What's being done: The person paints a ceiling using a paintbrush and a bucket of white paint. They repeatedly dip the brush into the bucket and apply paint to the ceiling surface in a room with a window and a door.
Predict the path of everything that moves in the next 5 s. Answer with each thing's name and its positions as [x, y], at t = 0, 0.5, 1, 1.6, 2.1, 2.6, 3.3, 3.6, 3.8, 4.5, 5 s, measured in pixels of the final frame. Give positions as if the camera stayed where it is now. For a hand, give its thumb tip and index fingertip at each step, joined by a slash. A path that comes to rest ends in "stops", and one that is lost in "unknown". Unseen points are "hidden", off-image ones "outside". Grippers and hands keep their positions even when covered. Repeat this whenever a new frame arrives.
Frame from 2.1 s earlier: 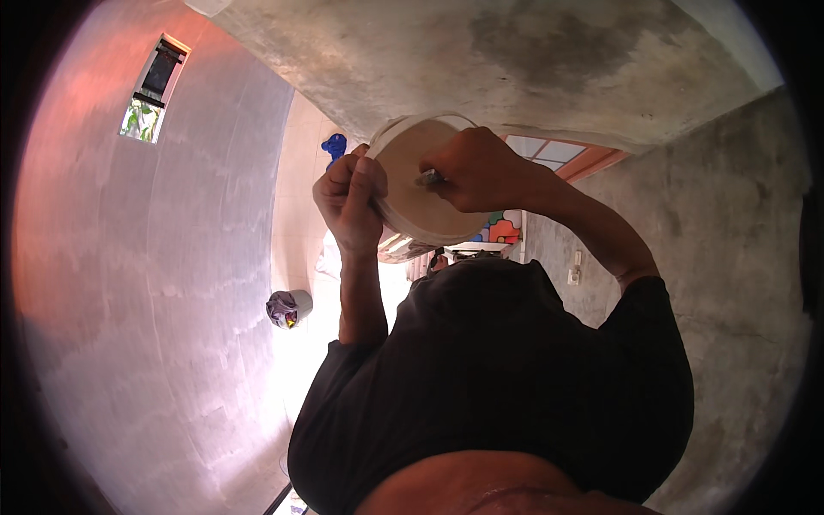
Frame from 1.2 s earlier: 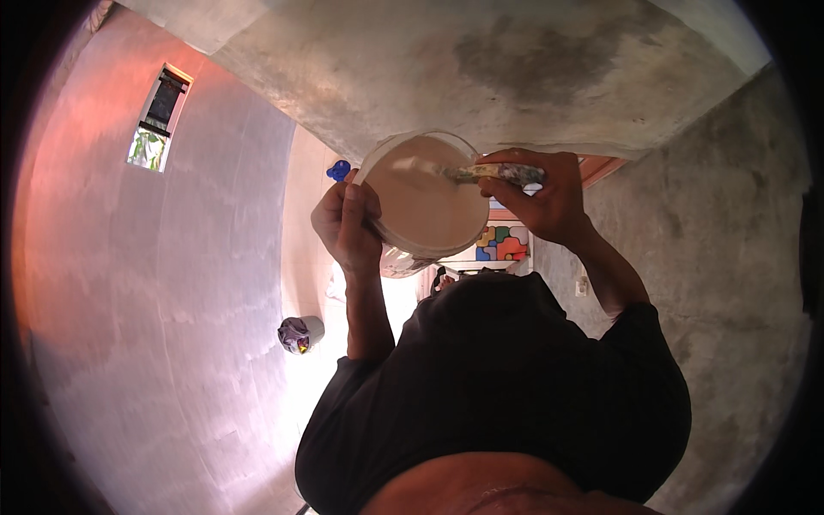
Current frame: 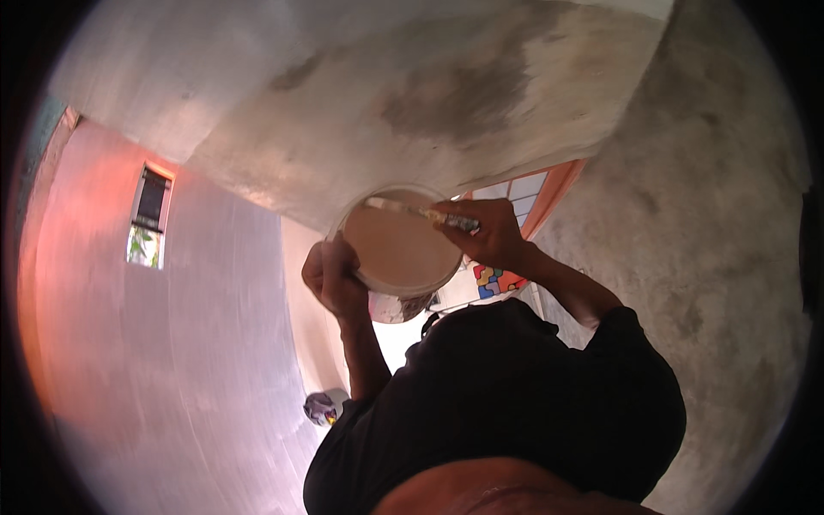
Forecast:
plastic paint bucket: [399, 247] [392, 252] [369, 255] [367, 262] [367, 264] [365, 264] stops
paintbrush: [425, 214] [667, 106] [677, 50] [635, 34] [543, 32] [676, 59] [496, 54] [527, 33] [624, 39] [475, 67] [659, 44]
left hand: [326, 246]/[340, 267] [306, 246]/[323, 270] [274, 251]/[293, 279] [275, 257]/[293, 284] [275, 260]/[295, 286] [277, 265]/[297, 290] [280, 265]/[300, 289] stops
right hand: [440, 229]/[435, 210] [667, 115]/[670, 106] [678, 58]/[684, 60] [637, 48]/[642, 45] [565, 49]/[564, 40] [678, 65]/[680, 65] [501, 77]/[509, 61] [544, 48]/[544, 41] [633, 52]/[634, 50] [496, 86]/[505, 69] [659, 47]/[666, 50]

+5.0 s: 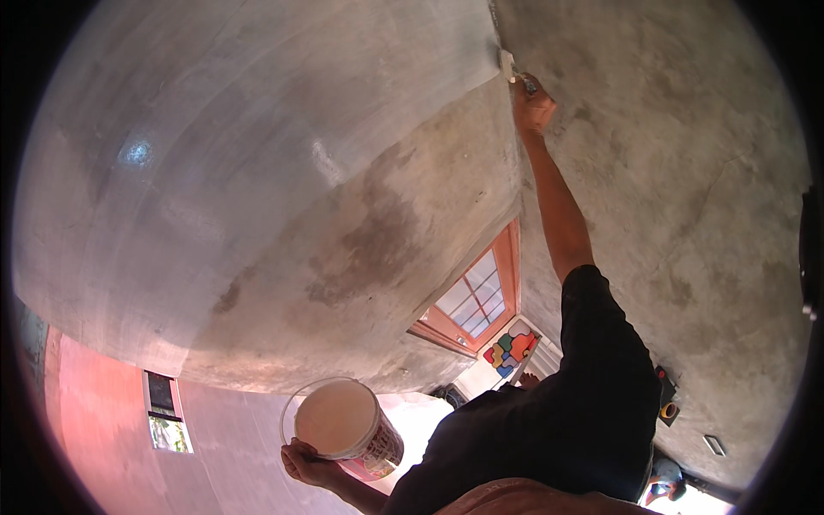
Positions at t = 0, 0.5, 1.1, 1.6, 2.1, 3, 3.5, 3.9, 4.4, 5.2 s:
plastic paint bucket: [346, 427] [348, 427] [352, 423] [356, 412] [363, 411] [355, 408] [356, 407] [349, 395] stops
paintbrush: [516, 75] [294, 277] [361, 391] [367, 397] [373, 392] [369, 408] [374, 383] [371, 391] [367, 363] [395, 354]
left hand: [281, 447]/[303, 459] [285, 447]/[308, 460] [307, 442]/[323, 455] [316, 418]/[334, 430] [326, 413]/[341, 428] [305, 430]/[324, 443] [306, 428]/[325, 442] [298, 414]/[319, 423] [297, 413]/[320, 422] [286, 412]/[307, 425]
right hand: [517, 79]/[525, 76] [314, 302]/[308, 280] [375, 381]/[365, 374] [373, 396]/[369, 388] [376, 396]/[373, 385] [376, 394]/[371, 388] [392, 387]/[374, 379] [380, 380]/[376, 375] [392, 367]/[378, 358] [422, 350]/[415, 332]

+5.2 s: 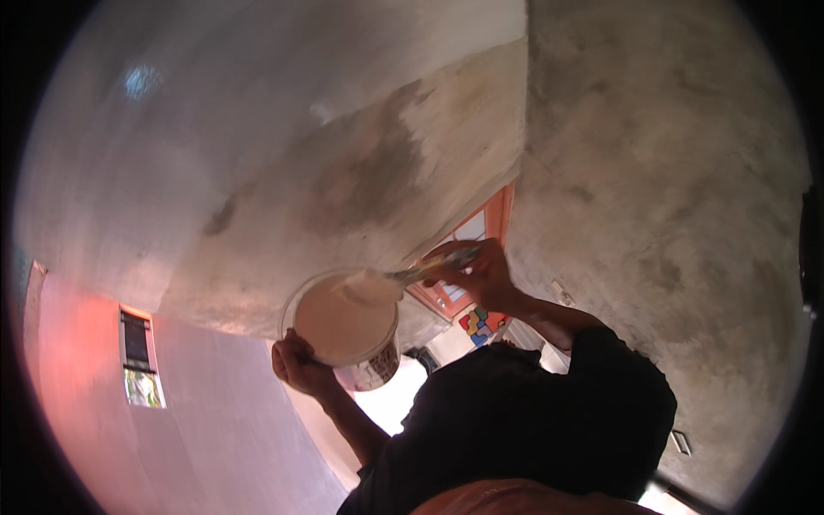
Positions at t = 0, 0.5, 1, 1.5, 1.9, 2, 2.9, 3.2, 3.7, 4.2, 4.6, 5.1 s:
plastic paint bucket: [349, 326] [336, 339] [337, 338] [335, 342] [336, 347] [336, 349] [336, 352] stops
paintbrush: [407, 276] [549, 69] [534, 63] [540, 66] [451, 107] [417, 141] [524, 76] [420, 125] [450, 101] [536, 65] [508, 85] [487, 78]
left hand: [277, 342]/[298, 358] [267, 354]/[286, 373] [263, 356]/[284, 374] [262, 361]/[283, 380] [266, 366]/[288, 384] [267, 369]/[288, 386] [268, 375]/[290, 390] stops
right hand: [436, 273]/[429, 255] [554, 78]/[558, 74] [535, 74]/[540, 69] [541, 74]/[548, 70] [463, 127]/[466, 116] [434, 158]/[435, 144] [528, 86]/[531, 83] [425, 148]/[430, 134] [466, 111]/[467, 103] [538, 71]/[545, 68] [521, 93]/[527, 89] [488, 96]/[495, 89]

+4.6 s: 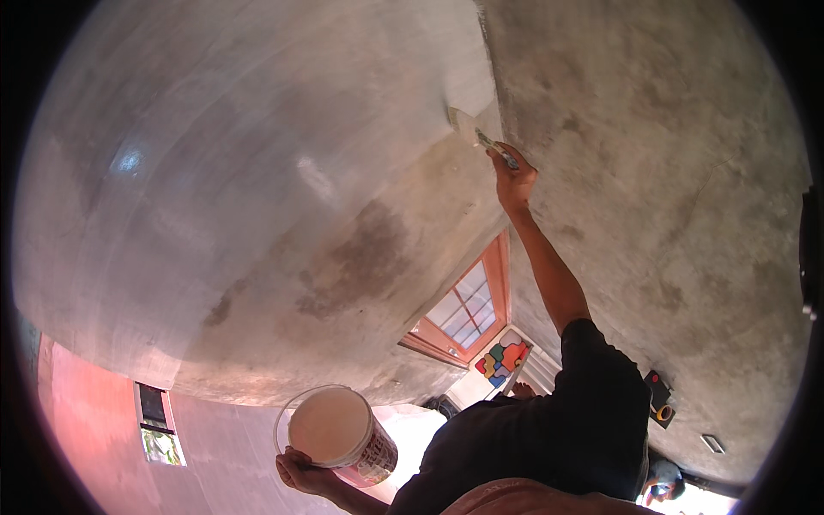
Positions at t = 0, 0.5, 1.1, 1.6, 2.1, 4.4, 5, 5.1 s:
plastic paint bucket: [340, 435] [340, 434] [336, 439] [335, 431] [341, 428] [348, 423] stops
paintbrush: [483, 138] [460, 135] [317, 336] [349, 425] [364, 417] [364, 392] [349, 396] [351, 394]
left hand: [276, 455]/[298, 468] [278, 455]/[300, 467] [284, 455]/[300, 470] [293, 436]/[311, 448] [300, 427]/[317, 442] [297, 441]/[319, 451] stops
right hand: [498, 145]/[504, 139] [463, 155]/[469, 146] [338, 341]/[331, 328] [371, 417]/[356, 414] [380, 405]/[371, 415] [384, 396]/[371, 387] [368, 398]/[361, 387] [371, 397]/[362, 384]

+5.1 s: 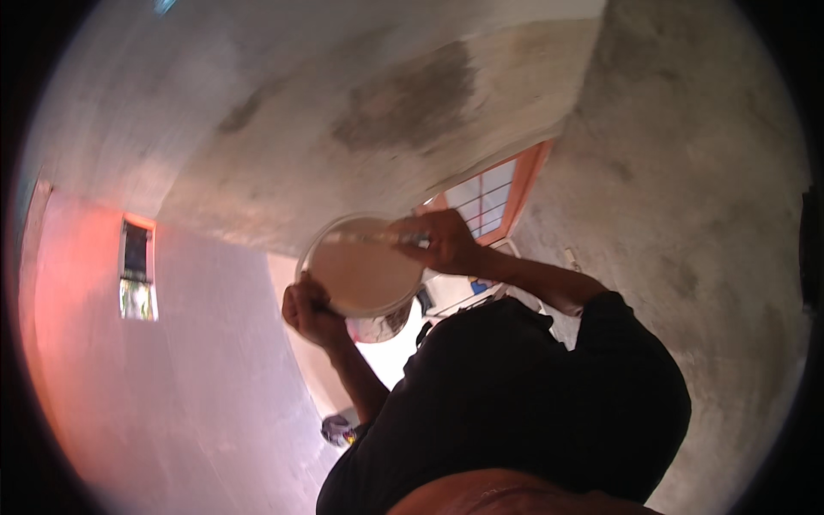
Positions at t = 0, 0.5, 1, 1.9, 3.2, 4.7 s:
plastic paint bucket: [364, 273] [354, 279] [336, 284] [338, 299] stops
paintbrush: [379, 238] [613, 85] [618, 49] [564, 50] [544, 53] [564, 47]
left hand: [297, 285]/[312, 302] [278, 289]/[293, 311] [247, 299]/[272, 316] [255, 315]/[276, 332] [260, 319]/[281, 339] [261, 322]/[282, 341]
right hand: [401, 247]/[396, 228] [609, 92]/[614, 86] [619, 56]/[625, 55] [567, 69]/[574, 65] [543, 72]/[551, 67] [565, 67]/[573, 63]

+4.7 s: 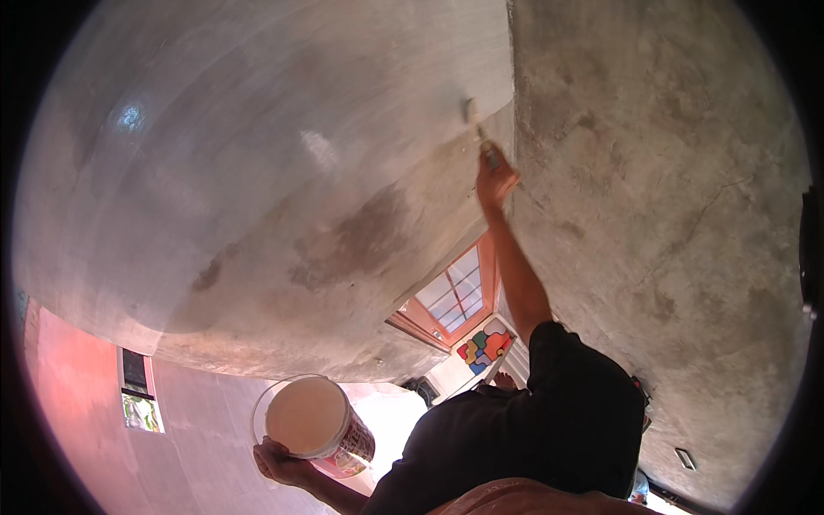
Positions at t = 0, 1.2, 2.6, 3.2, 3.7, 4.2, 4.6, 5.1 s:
plastic paint bucket: [318, 424] [327, 411] [330, 411] [321, 417] [321, 418] [328, 417] [330, 416] [324, 426]
paintbrush: [480, 133] [345, 400] [325, 389] [339, 406] [335, 391] [333, 375] [346, 390] [328, 375]
left hand: [254, 445]/[275, 459] [284, 415]/[301, 425] [281, 425]/[301, 428] [279, 429]/[299, 434] [280, 430]/[300, 436] [286, 422]/[304, 423] [288, 419]/[305, 420] [283, 440]/[302, 441]
right hand: [485, 154]/[492, 146] [362, 393]/[345, 394] [345, 390]/[334, 379] [346, 396]/[339, 389] [346, 384]/[340, 375] [343, 374]/[334, 365] [348, 377]/[344, 373] [343, 367]/[336, 357]

